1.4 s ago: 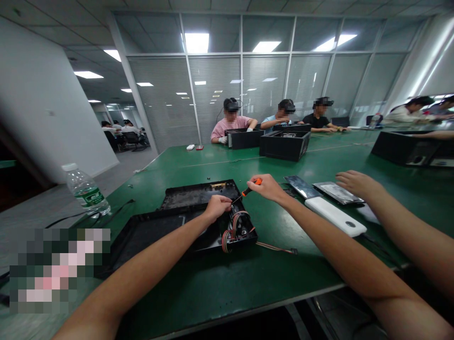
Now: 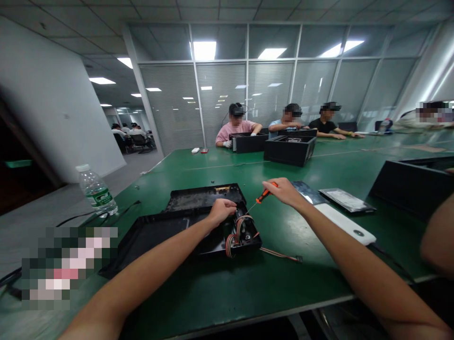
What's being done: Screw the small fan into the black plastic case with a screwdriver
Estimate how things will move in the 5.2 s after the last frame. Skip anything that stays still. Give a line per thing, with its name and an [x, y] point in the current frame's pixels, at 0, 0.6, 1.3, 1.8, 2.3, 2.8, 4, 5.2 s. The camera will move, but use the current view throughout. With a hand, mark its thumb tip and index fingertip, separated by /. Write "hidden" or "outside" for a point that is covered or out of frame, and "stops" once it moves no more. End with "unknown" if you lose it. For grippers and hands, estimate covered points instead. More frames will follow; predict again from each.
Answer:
orange-handled screwdriver: [260, 198] [256, 181] [235, 242] [253, 264] [254, 236] [255, 214] [252, 257] [262, 198]
black plastic case with colored wires: [187, 237] [187, 237] [185, 238] [197, 240] [195, 218] [193, 201] stops
black plastic case with gold circuit strip: [205, 197] [205, 197] [208, 199] [204, 195] [195, 206] [194, 239] stops
left hand: [236, 209]/[238, 207] [238, 210]/[241, 211] [203, 212]/[204, 213] [214, 205]/[213, 203] [209, 227]/[204, 225] [203, 270]/[199, 265] [239, 213]/[238, 215] [239, 216]/[240, 219]
right hand: [263, 184]/[265, 192] [271, 175]/[265, 181] [242, 241]/[241, 235] [255, 260]/[258, 254] [244, 206]/[245, 205] [253, 217]/[253, 216] [247, 258]/[250, 247] [267, 189]/[268, 193]

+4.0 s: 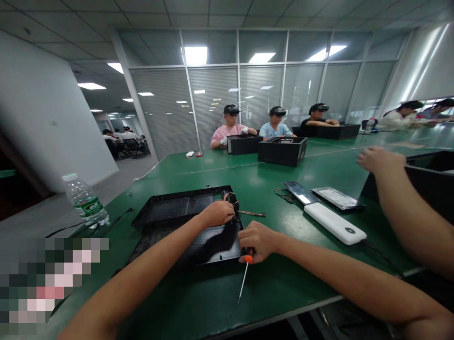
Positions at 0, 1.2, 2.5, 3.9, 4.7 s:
orange-handled screwdriver: [248, 262] [256, 201] [250, 206] [261, 180] [238, 274]
left hand: [233, 217]/[232, 219] [234, 220]/[235, 223] [234, 220]/[237, 218] [236, 219]/[239, 216] [203, 219]/[199, 218]
right hand: [242, 264]/[245, 252] [260, 192]/[261, 196] [254, 199]/[254, 201] [280, 174]/[274, 180] [242, 275]/[245, 267]

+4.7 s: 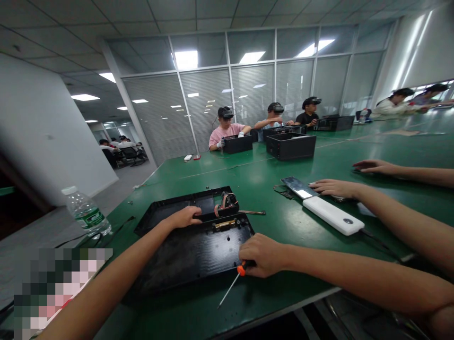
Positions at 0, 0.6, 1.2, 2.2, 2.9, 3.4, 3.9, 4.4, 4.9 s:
orange-handled screwdriver: [240, 272] [249, 255] [257, 240] [248, 231] [247, 235] [246, 230] [248, 198] [241, 203] [239, 201]
black plastic case with colored wires: [187, 209] [173, 217] [186, 246] [181, 243] [179, 248] stops
black plastic case with gold circuit strip: [190, 253] [195, 225] [199, 204] stops
left hand: [204, 221]/[200, 220] [196, 239]/[194, 237] [195, 234]/[199, 235] [181, 224]/[182, 229] [228, 213]/[229, 211] stops
right hand: [244, 273]/[246, 264] [233, 217]/[232, 212] [246, 241]/[243, 235] [241, 223]/[247, 226] [241, 232]/[244, 233] [239, 227]/[243, 225] [254, 189]/[253, 192] [248, 196]/[247, 198] [241, 191]/[246, 197]

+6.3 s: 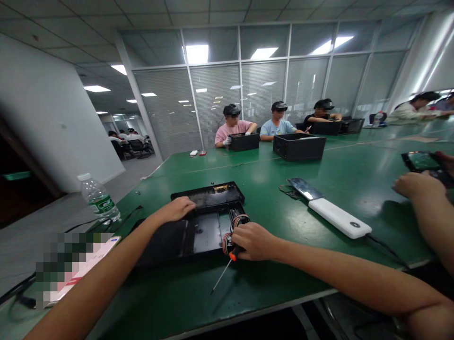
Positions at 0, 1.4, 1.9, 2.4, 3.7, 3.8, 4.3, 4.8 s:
orange-handled screwdriver: [232, 258] [268, 208] [252, 263] [252, 259] [251, 257] [251, 258] [262, 189] [255, 195]
black plastic case with colored wires: [183, 238] [196, 200] stops
right hand: [236, 255]/[237, 243] [264, 207]/[265, 210] [247, 253]/[252, 244] [247, 251]/[252, 244] [246, 249]/[250, 241] [246, 250]/[250, 242] [259, 200]/[260, 195] [265, 194]/[264, 193]

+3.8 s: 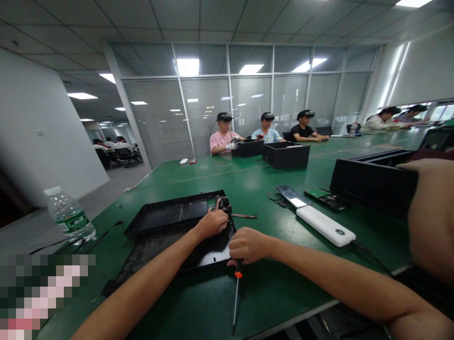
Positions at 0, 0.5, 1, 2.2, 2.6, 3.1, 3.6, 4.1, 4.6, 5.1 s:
orange-handled screwdriver: [238, 277] [249, 200] [242, 205] [242, 210] [241, 208] [230, 207] [247, 190] [226, 281] [238, 276] [241, 271]
black plastic case with colored wires: [179, 213] [179, 213] [179, 213] [179, 213] [179, 213] [179, 213] [179, 213] [180, 212] [179, 209] [167, 236]
black plastic case with gold circuit strip: [178, 251] [181, 251] [181, 251] [181, 251] [181, 251] [181, 251] [181, 251] [181, 252] [182, 253] [187, 232]
left hand: [227, 222]/[227, 225] [226, 223]/[227, 225] [227, 223]/[227, 226] [227, 223]/[230, 219] [227, 223]/[231, 214] [227, 223]/[231, 209] [225, 232]/[225, 233] [190, 224]/[190, 220] [191, 221]/[191, 217] [182, 268]/[180, 265]
right hand: [232, 267]/[238, 257] [246, 211]/[247, 206] [252, 204]/[251, 203] [249, 206]/[247, 206] [244, 203]/[245, 203] [228, 196]/[232, 194] [262, 192]/[261, 192] [230, 271]/[234, 263] [234, 265]/[242, 259] unknown

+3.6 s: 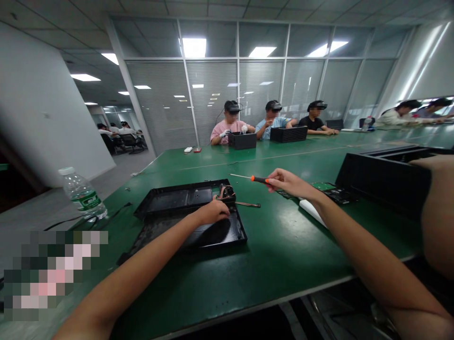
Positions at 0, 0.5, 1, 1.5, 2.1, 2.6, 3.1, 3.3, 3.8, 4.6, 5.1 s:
orange-handled screwdriver: [254, 178] [229, 260] [241, 257] [245, 252] [249, 246] [250, 247] [250, 244] [250, 243] [252, 191] [248, 196] [232, 194]
black plastic case with colored wires: [186, 198] [186, 197] [185, 195] [176, 218] [179, 235] stops
black plastic case with gold circuit strip: [187, 232] [187, 233] [188, 234] [193, 216] [198, 197] stops
left hand: [229, 217]/[230, 219] [196, 209]/[196, 205] [197, 206]/[197, 202] [191, 245]/[189, 243] [197, 223]/[202, 218] [219, 208]/[220, 210] [231, 208]/[234, 209] [230, 210]/[233, 210] [231, 210]/[233, 208] [231, 211]/[234, 206] [231, 211]/[234, 205]
right hand: [269, 181]/[268, 181] [234, 251]/[237, 245] [238, 247]/[245, 243] unknown

